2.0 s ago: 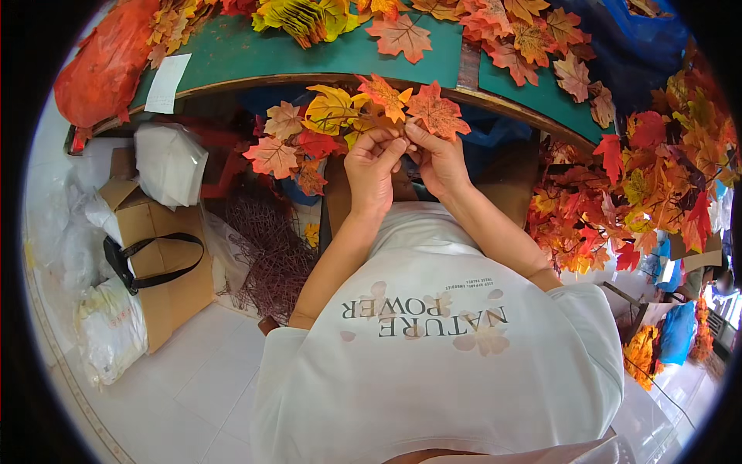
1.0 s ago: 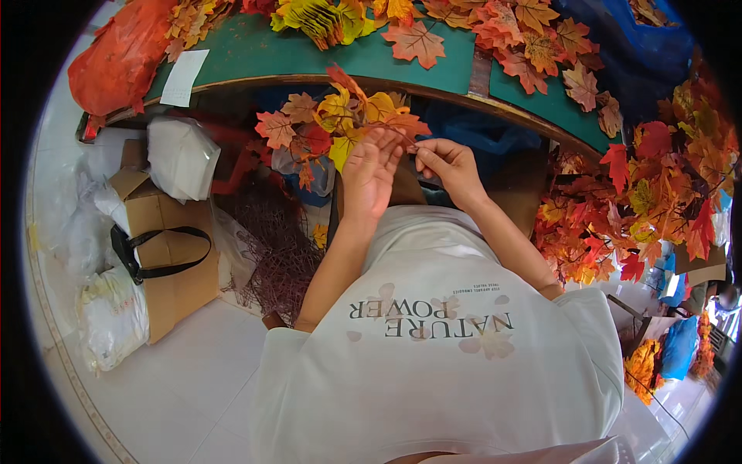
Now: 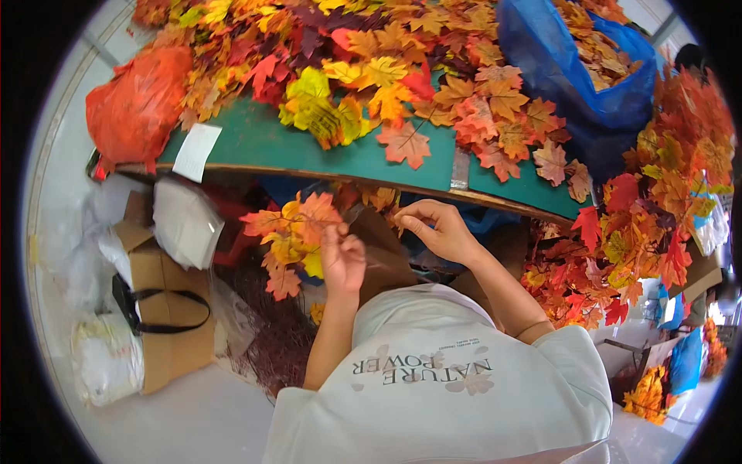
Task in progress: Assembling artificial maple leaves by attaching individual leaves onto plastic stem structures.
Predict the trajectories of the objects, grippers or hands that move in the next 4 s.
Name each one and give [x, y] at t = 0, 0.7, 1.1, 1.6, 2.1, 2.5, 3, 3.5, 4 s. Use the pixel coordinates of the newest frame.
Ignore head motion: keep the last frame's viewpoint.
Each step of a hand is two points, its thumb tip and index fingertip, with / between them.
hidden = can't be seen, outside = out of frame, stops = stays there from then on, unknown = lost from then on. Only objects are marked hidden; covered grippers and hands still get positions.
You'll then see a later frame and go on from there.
maple leaf garland on brown stem: [299, 238] [313, 240] [323, 242] [321, 245] [332, 232] [334, 237] [338, 236] stops
red and purple leaf sprig: [429, 81] [429, 81] [429, 81] [441, 45] [423, 170] [414, 214] [415, 214] [414, 218] [423, 216]
left hand: [330, 230]/[333, 228] [345, 244]/[348, 242] [359, 246]/[361, 246] [357, 251]/[360, 250] [377, 240]/[378, 217] [395, 240]/[386, 214] [402, 239]/[391, 213] [404, 239]/[392, 213] [410, 235]/[402, 209]
right hand: [405, 219]/[402, 217] [477, 133]/[478, 116] [452, 91]/[456, 78] [465, 50]/[470, 34] [430, 176]/[427, 166] [406, 232]/[404, 223] [411, 227]/[409, 221] [410, 230]/[409, 227] [417, 229]/[417, 223]

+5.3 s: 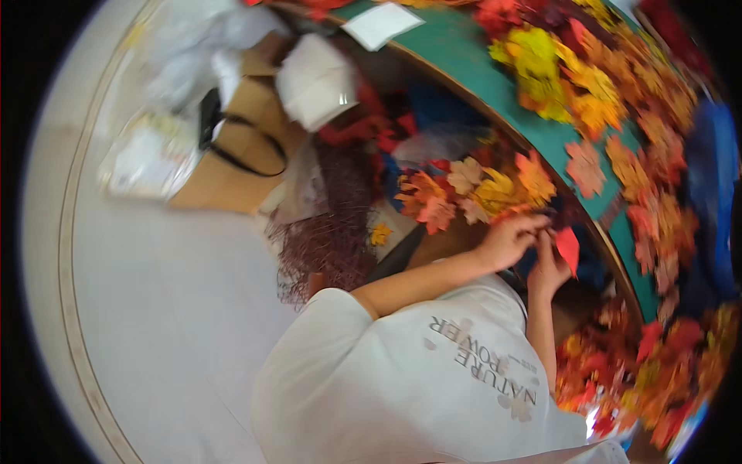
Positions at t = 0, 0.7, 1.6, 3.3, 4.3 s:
maple leaf garland on brown stem: [481, 195] [464, 185] [475, 179] [465, 170] [465, 174]
red and purple leaf sprig: [565, 232] [548, 225] [470, 199] [454, 160] [457, 166]
salmon and orange leaf sprig: [601, 166] [601, 166] [601, 166] [592, 154] [578, 151]
left hand: [535, 239]/[548, 221] [521, 219]/[526, 212] [527, 213]/[527, 204] [494, 205]/[499, 197] [492, 210]/[497, 202]
right hand: [544, 233]/[549, 228] [534, 221]/[535, 217] [528, 236]/[541, 218] [607, 160]/[604, 147] [669, 178]/[675, 171]

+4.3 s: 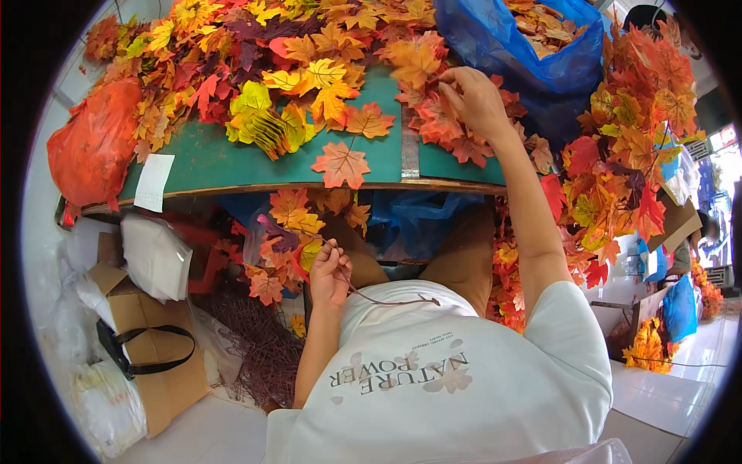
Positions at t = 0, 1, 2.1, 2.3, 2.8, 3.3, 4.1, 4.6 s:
maple leaf garland on brown stem: [292, 244] [285, 250] [290, 244] [291, 246] [280, 245] [285, 242] [270, 239] [267, 238]
red and purple leaf sprig: [282, 244] [290, 253] [298, 241] [298, 242] [271, 255] [281, 251] [265, 250] [263, 251]
golden orange leaf sprig: [417, 60] [366, 213] [363, 211] [364, 212] [315, 209] [314, 207] [298, 221] [297, 222]
left hand: [335, 250]/[333, 240] [348, 239]/[334, 225] [361, 235]/[344, 215] [360, 233]/[345, 217] [325, 228]/[319, 222] [338, 233]/[337, 228] [318, 247]/[317, 238] [316, 249]/[315, 240]
right hand: [446, 83]/[446, 72] [368, 225]/[368, 220] [368, 225]/[367, 215] [368, 227]/[368, 215] [363, 253]/[352, 251] [366, 253]/[362, 242] [358, 75]/[335, 64] [311, 70]/[298, 60]

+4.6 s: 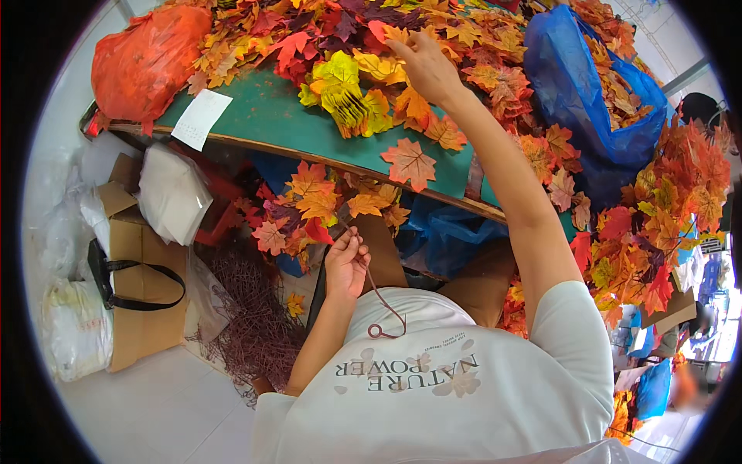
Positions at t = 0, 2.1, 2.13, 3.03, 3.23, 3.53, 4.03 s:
maple leaf garland on brown stem: [307, 211] [319, 227] [320, 227] [314, 223] [324, 217] [333, 214] [325, 214]
red and purple leaf sprig: [299, 223] hidden hidden [306, 233] [312, 231] [312, 223] [297, 215]
yellow leaf sprig: [385, 58] [400, 218] [401, 218] [364, 201] [368, 193] [368, 196] [350, 202]
left hand: [355, 237]/[355, 228] [395, 235]/[388, 227] [395, 236]/[389, 227] [356, 214]/[352, 205] [363, 216]/[366, 208] [380, 224]/[388, 214] [368, 217]/[371, 208]
right hand: [405, 63]/[396, 49] [402, 223]/[403, 218] [403, 223]/[403, 219] [396, 263]/[383, 266] [404, 254]/[389, 256] [415, 250]/[396, 252] [425, 273]/[406, 249]

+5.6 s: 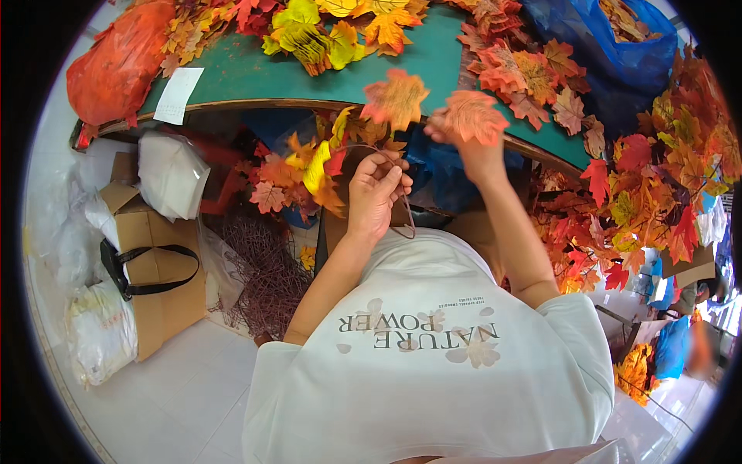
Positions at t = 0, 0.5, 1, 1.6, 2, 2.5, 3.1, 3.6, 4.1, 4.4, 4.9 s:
maple leaf garland on brown stem: [304, 172] [316, 180] [316, 179] [320, 172] [321, 172] [322, 172] [339, 169] [334, 165] [337, 161] [323, 168] [326, 176]
yellow leaf sprig: [327, 148] [335, 167] [335, 162] [341, 155] [342, 155] [345, 154] [338, 162] [325, 167] [331, 151] [316, 157] [334, 166]
salmon and orange leaf sprig: [434, 109] [413, 145] [415, 146] [424, 145] [423, 145] [424, 147] [407, 153] [373, 164] [373, 174] [354, 160] [350, 147]
tan-orange leaf sprig: [581, 122] [581, 122] [581, 122] [581, 122] [581, 122] [581, 122] [581, 122] [581, 122] [598, 116] [607, 116] [424, 137]
left hand: [398, 166]/[396, 156] [405, 166]/[400, 156] [409, 167]/[402, 152] [418, 167]/[412, 148] [419, 167]/[412, 148] [421, 170]/[416, 150] [403, 167]/[404, 156] [372, 181]/[373, 171] [349, 187]/[352, 174] [355, 187]/[355, 173] [401, 165]/[398, 152]
right hand: [440, 117]/[443, 104] [418, 157]/[421, 148] [422, 156]/[423, 149] [432, 158]/[429, 152] [431, 157]/[429, 152] [431, 159]/[430, 154] [418, 168]/[415, 165] [595, 127]/[595, 112] [614, 121]/[616, 118] [604, 116]/[605, 109] [425, 152]/[423, 144]

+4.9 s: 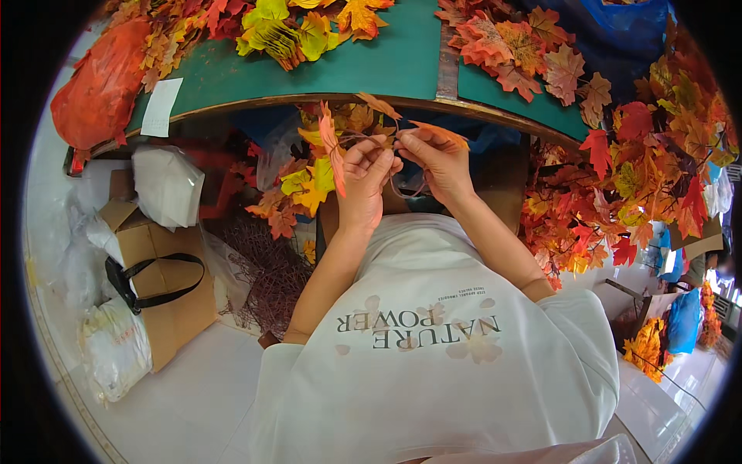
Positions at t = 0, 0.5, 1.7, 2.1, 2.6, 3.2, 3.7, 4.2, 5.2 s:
yellow leaf sprig: [318, 160] [319, 161] [323, 157] [325, 154] [327, 154] [323, 151] [310, 149] [306, 149] hidden
salmon and orange leaf sprig: [333, 139] [336, 140] [341, 143] [344, 143] [345, 143] [347, 142] [329, 143] [343, 170] hidden
tan-orange leaf sprig: [408, 121] [407, 126] [417, 126] [418, 122] [419, 124] [425, 134] [388, 111] [368, 137] hidden
left hand: [386, 152]/[382, 138] [393, 149]/[386, 136] [397, 147]/[391, 136] [400, 148]/[393, 136] [403, 149]/[396, 137] [398, 149]/[394, 142] [378, 136]/[372, 129] [384, 158]/[383, 154] [360, 167]/[357, 156]
right hand: [409, 136]/[408, 128] [409, 140]/[409, 132] [411, 141]/[414, 132] [421, 137]/[419, 132] [418, 141]/[417, 135] [409, 147]/[410, 143] [391, 161]/[387, 156] [404, 175]/[394, 154] [482, 63]/[512, 26]

